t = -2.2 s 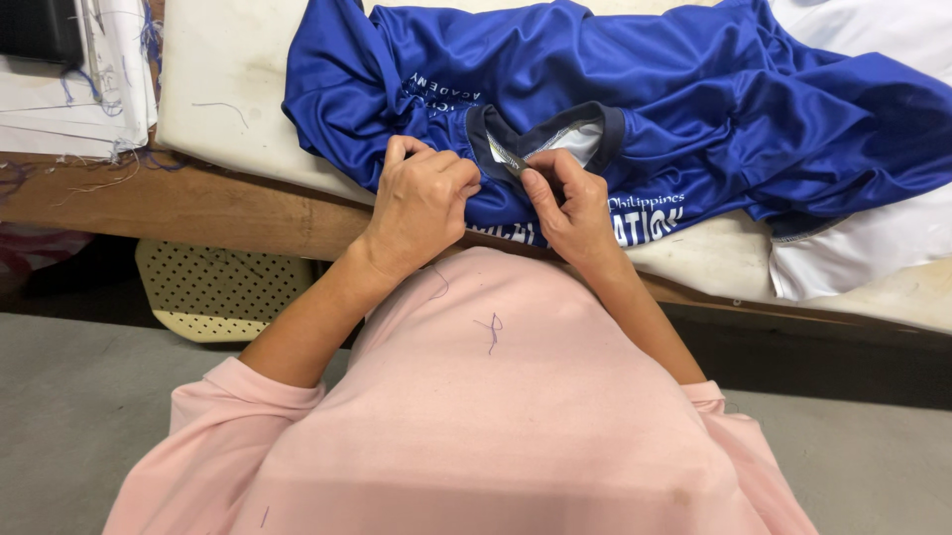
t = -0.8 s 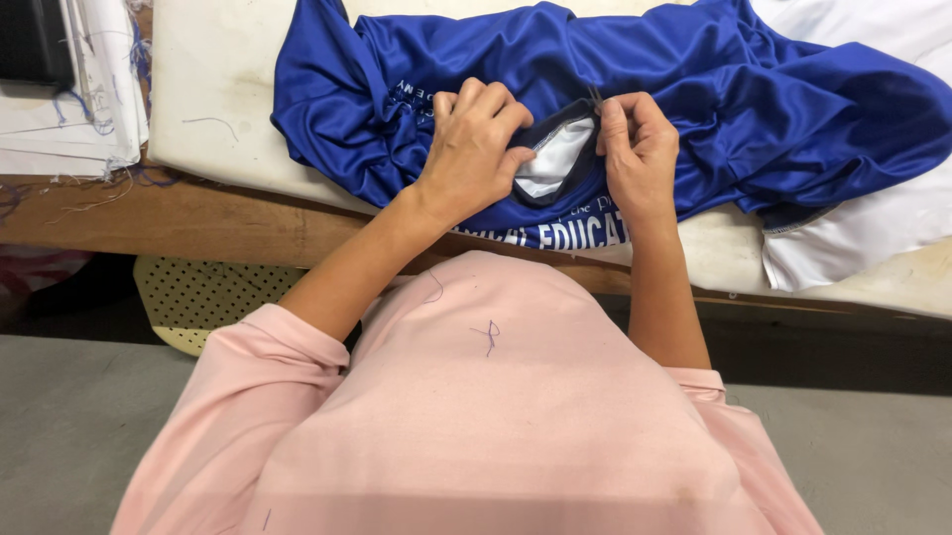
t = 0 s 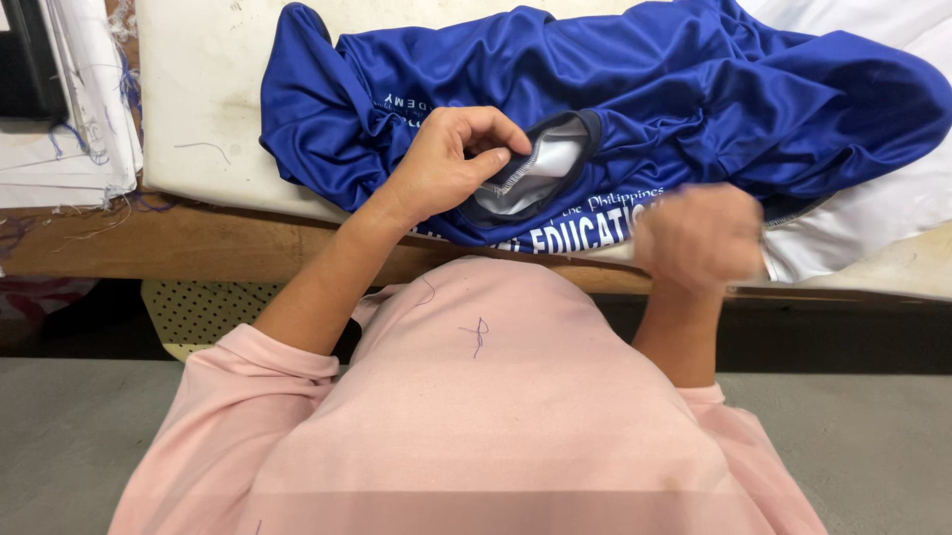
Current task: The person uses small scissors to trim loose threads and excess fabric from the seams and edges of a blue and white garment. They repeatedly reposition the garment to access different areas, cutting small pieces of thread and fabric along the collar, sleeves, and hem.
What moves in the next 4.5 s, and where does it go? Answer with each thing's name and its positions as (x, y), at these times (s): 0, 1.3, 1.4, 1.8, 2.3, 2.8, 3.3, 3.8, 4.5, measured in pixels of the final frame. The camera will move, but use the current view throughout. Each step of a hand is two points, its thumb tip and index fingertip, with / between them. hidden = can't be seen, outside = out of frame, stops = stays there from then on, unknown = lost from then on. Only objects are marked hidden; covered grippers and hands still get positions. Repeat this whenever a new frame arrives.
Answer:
small thread scissors: hidden (552, 174) (556, 175) (558, 176) (567, 172) (565, 173) (609, 140) (689, 124) (667, 221)
blue printed jersey: (602, 111) (607, 114) (607, 115) (608, 113) (608, 114) (607, 114) (614, 100) (600, 108) (575, 115)
left hand: (512, 154)/(525, 145) (530, 171)/(537, 98) (532, 172)/(539, 96) (534, 169)/(539, 92) (538, 167)/(541, 91) (541, 164)/(541, 85) (494, 127)/(522, 72) (444, 161)/(457, 137) (449, 221)/(442, 227)
right hand: (642, 208)/(637, 198) (550, 181)/(568, 182) (551, 178)/(567, 182) (553, 176)/(567, 180) (561, 173)/(574, 178) (559, 174)/(575, 178) (570, 147)/(606, 124) (654, 154)/(658, 133) (637, 205)/(653, 204)

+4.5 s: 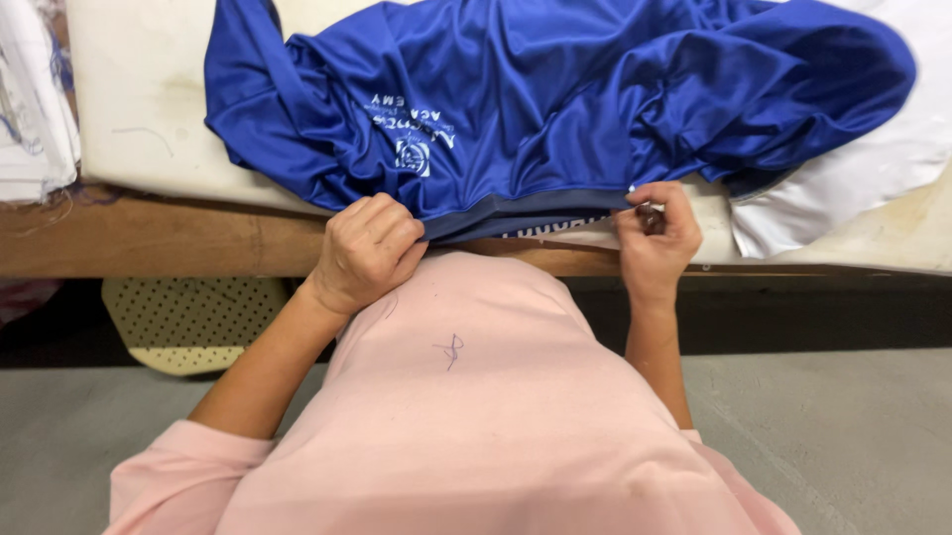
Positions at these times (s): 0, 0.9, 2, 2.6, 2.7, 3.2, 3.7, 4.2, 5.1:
small thread scissors: (650, 215) (574, 222) (596, 214) (589, 252) (589, 238) (542, 221) (563, 291) (592, 264) (599, 190)
blue printed jersey: (550, 107) (561, 107) (566, 106) (572, 111) (568, 113) (578, 109) (569, 107) (570, 103) (570, 98)
left hand: (420, 225)/(413, 232) (529, 200)/(558, 155) (504, 169)/(542, 145) (489, 212)/(493, 196) (499, 212)/(494, 203) (482, 226)/(495, 203) (485, 216)/(504, 206) (517, 197)/(510, 186) (524, 212)/(551, 206)
right hand: (618, 198)/(635, 198) (555, 218)/(574, 172) (591, 214)/(568, 172) (592, 247)/(574, 225) (586, 238)/(573, 207) (520, 223)/(528, 209) (561, 239)/(563, 238) (539, 234)/(565, 216) (562, 175)/(568, 178)

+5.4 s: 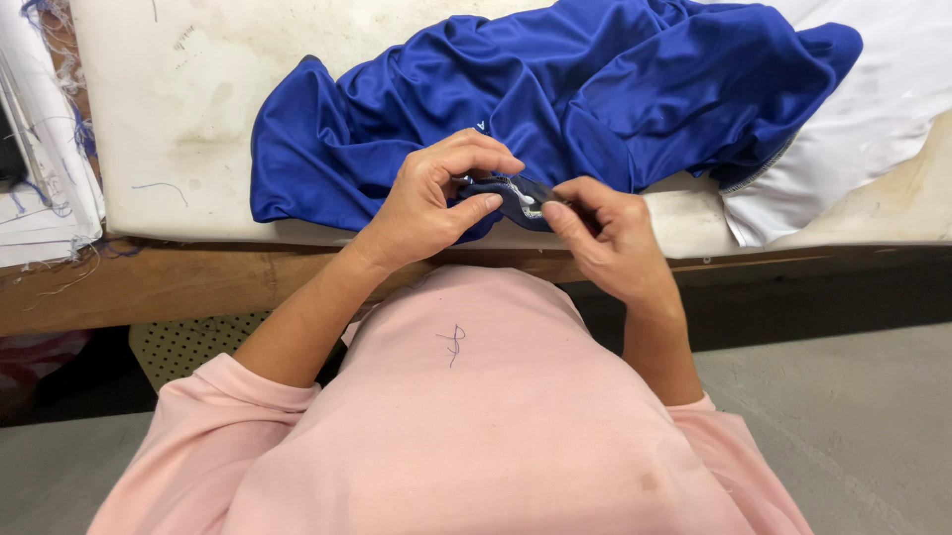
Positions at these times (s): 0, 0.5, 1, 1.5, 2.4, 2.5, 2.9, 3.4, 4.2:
small thread scissors: (577, 213) (553, 207) (711, 170) (677, 208) (625, 266) (626, 263) (714, 167) (929, 279) outside
blue printed jersey: (543, 104) (542, 107) (544, 115) (523, 130) (383, 230) (371, 213) hidden hidden hidden
white inside-out jersey: (863, 119) (863, 119) (863, 119) (863, 119) (863, 119) (863, 119) (824, 61) (860, 58) (553, 179)
left hand: (498, 203)/(518, 173) (502, 209)/(524, 179) (283, 106)/(204, 52) (464, 252)/(481, 220) (250, 211)/(319, 180) (254, 133)/(288, 78) unknown
right hand: (548, 199)/(547, 199) (522, 206)/(526, 199) (665, 166)/(732, 128) (603, 254)/(586, 232) (605, 255)/(610, 252) (610, 252)/(615, 250) (698, 172)/(741, 153) (840, 245)/(853, 247) outside

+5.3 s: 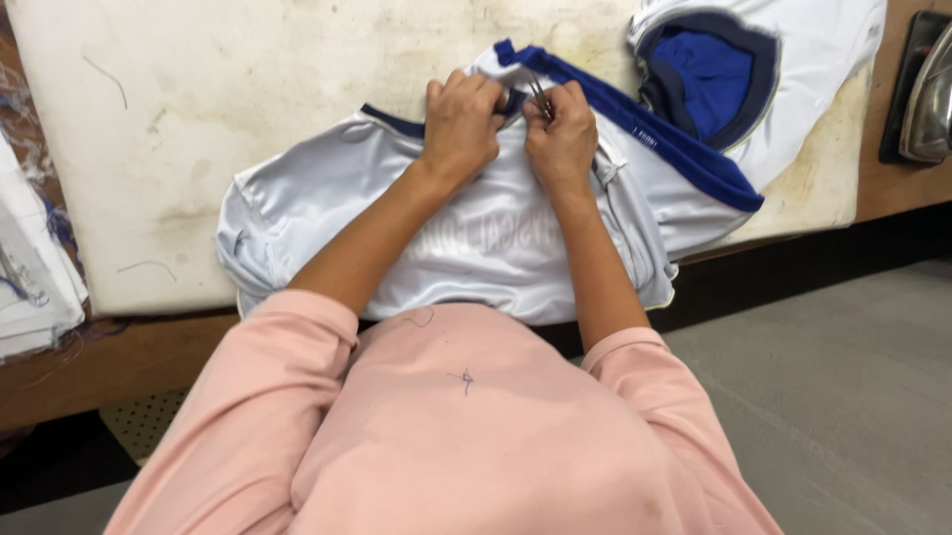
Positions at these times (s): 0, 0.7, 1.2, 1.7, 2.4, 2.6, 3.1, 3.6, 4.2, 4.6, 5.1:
small thread scissors: (541, 101) (561, 68) (524, 94) (548, 103) (514, 110) (509, 112) (576, 125) (600, 115) (466, 114) (489, 124) (498, 135)
white inside-out jersey: (483, 223) (493, 160) (472, 153) (463, 147) (476, 151) (476, 147) (459, 162) (448, 249) (442, 235) (435, 233) (427, 241)
left hand: (501, 120)/(500, 106) (522, 92)/(517, 91) (509, 63)/(502, 75) (499, 108)/(489, 105) (491, 108)/(480, 111) (491, 108)/(481, 108) (375, 25)/(364, 20) (320, 129)/(304, 111) (421, 135)/(419, 123) (427, 145)/(425, 129) (442, 145)/(446, 144)
right hand: (529, 102)/(538, 101) (544, 80)/(547, 91) (516, 96)/(534, 95) (534, 96)/(548, 102) (509, 118)/(525, 109) (505, 120)/(520, 110) (550, 128)/(579, 109) (585, 115)/(602, 116) (449, 129)/(451, 116) (457, 144)/(462, 127) (467, 144)/(462, 142)

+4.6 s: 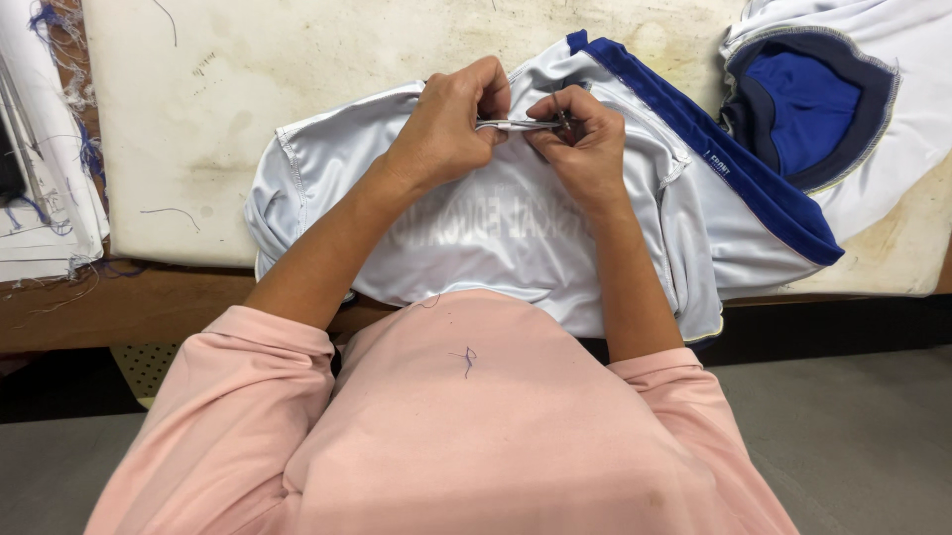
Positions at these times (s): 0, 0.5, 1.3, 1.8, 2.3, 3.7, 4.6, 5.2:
small thread scissors: (564, 116) (574, 127) (642, 96) (559, 171) (562, 159) (548, 166) (565, 169) (595, 141)
white inside-out jersey: (506, 215) (504, 219) (523, 219) (520, 219) (521, 222) (533, 229) (525, 226) (533, 225)
left hand: (495, 129)/(497, 111) (513, 129)/(517, 129) (520, 129)/(526, 86) (514, 134)/(531, 131) (530, 151)/(537, 130) (509, 161)/(518, 168) (526, 156)/(511, 124) (512, 196)/(530, 181)
right hand: (525, 133)/(535, 115) (539, 132)/(535, 129) (604, 105)/(603, 109) (548, 170)/(563, 176) (551, 162)/(566, 171) (549, 176)/(557, 172) (549, 167)/(565, 166) (576, 147)/(604, 130)

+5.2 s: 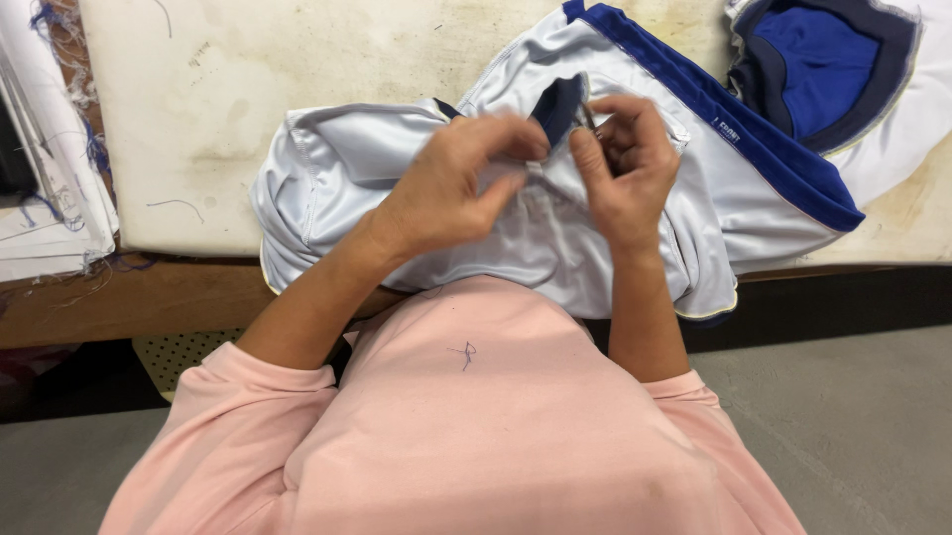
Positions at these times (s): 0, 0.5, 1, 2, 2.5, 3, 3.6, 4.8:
small thread scissors: (589, 119) (648, 135) (625, 167) (579, 233) (543, 152) (530, 172) (522, 173) (708, 159)
white inside-out jersey: (528, 208) (525, 227) (617, 93) (488, 140) (470, 105) (473, 116) (477, 118) (472, 141)
left hand: (506, 178)/(522, 162) (368, 150)/(364, 121) (249, 145)/(281, 128) (479, 189)/(472, 157) (485, 169)/(478, 163) (498, 180)/(497, 176) (500, 181)/(498, 180) (270, 172)/(259, 169)
right hand: (570, 126)/(598, 107) (625, 121)/(636, 128) (780, 166)/(790, 151) (570, 224)/(560, 208) (523, 163)/(513, 160) (514, 173)/(522, 184) (515, 171)/(524, 190) (679, 163)/(680, 176)

